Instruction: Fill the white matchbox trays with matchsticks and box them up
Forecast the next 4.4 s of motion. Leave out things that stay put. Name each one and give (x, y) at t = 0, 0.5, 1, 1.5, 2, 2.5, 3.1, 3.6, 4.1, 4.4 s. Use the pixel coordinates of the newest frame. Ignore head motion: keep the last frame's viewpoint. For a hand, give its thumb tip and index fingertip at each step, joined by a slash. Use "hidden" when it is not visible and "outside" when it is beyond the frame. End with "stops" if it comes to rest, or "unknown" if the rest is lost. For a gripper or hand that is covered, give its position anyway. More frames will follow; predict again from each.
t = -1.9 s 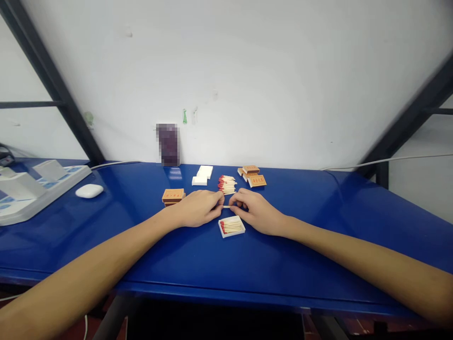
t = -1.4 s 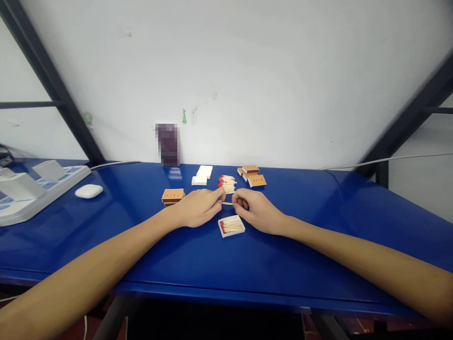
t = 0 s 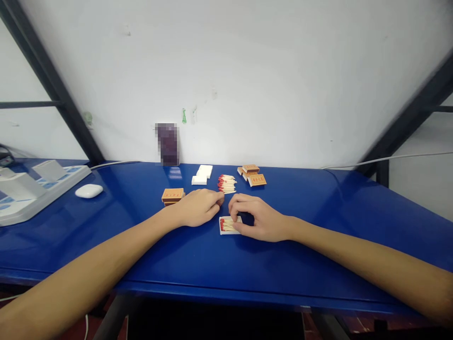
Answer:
white matchbox tray with matches: (231, 225) (230, 224) (229, 225) (229, 224) (230, 224) (230, 223) (230, 215) stops
left hand: (217, 205)/(217, 210) (216, 206)/(216, 211) (216, 206)/(217, 211) (215, 206)/(216, 211) (216, 207)/(217, 211) (216, 206)/(217, 211) (212, 196)/(219, 194) (214, 199)/(223, 187) stops
right hand: (236, 224)/(237, 226) (234, 223)/(241, 226) (235, 218)/(236, 221) (235, 218)/(236, 222) (234, 217)/(234, 222) (232, 231)/(234, 225) (230, 223)/(226, 213) (246, 189)/(240, 186) (240, 197)/(230, 193) (240, 198)/(231, 195)

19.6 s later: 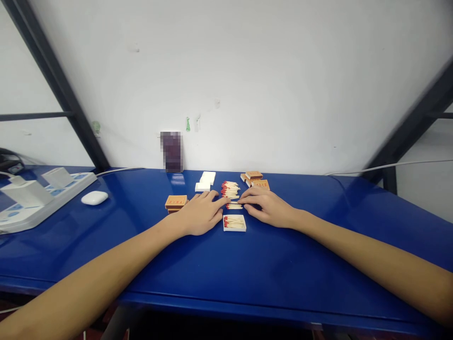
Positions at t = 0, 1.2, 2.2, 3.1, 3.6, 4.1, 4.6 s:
right hand: (245, 206)/(236, 206) (245, 207)/(237, 206) (244, 206)/(236, 202) (242, 207)/(232, 202) (236, 210)/(231, 208) stops

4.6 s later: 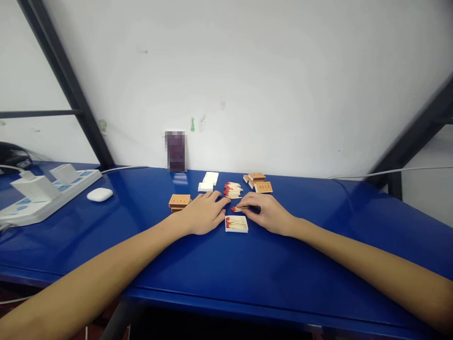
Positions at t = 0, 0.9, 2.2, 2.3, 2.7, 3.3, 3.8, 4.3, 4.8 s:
small bunch of red-tipped matchsticks: (239, 209) (239, 209) (240, 209) (240, 209) (241, 208) (241, 208) (239, 219) (239, 221) (238, 223)
right hand: (241, 208)/(236, 211) (242, 208)/(236, 210) (243, 209)/(237, 210) (243, 210)/(237, 211) (243, 209)/(237, 210) (245, 209)/(238, 208) (240, 219)/(234, 221) (239, 222)/(234, 222) (241, 224)/(232, 226)

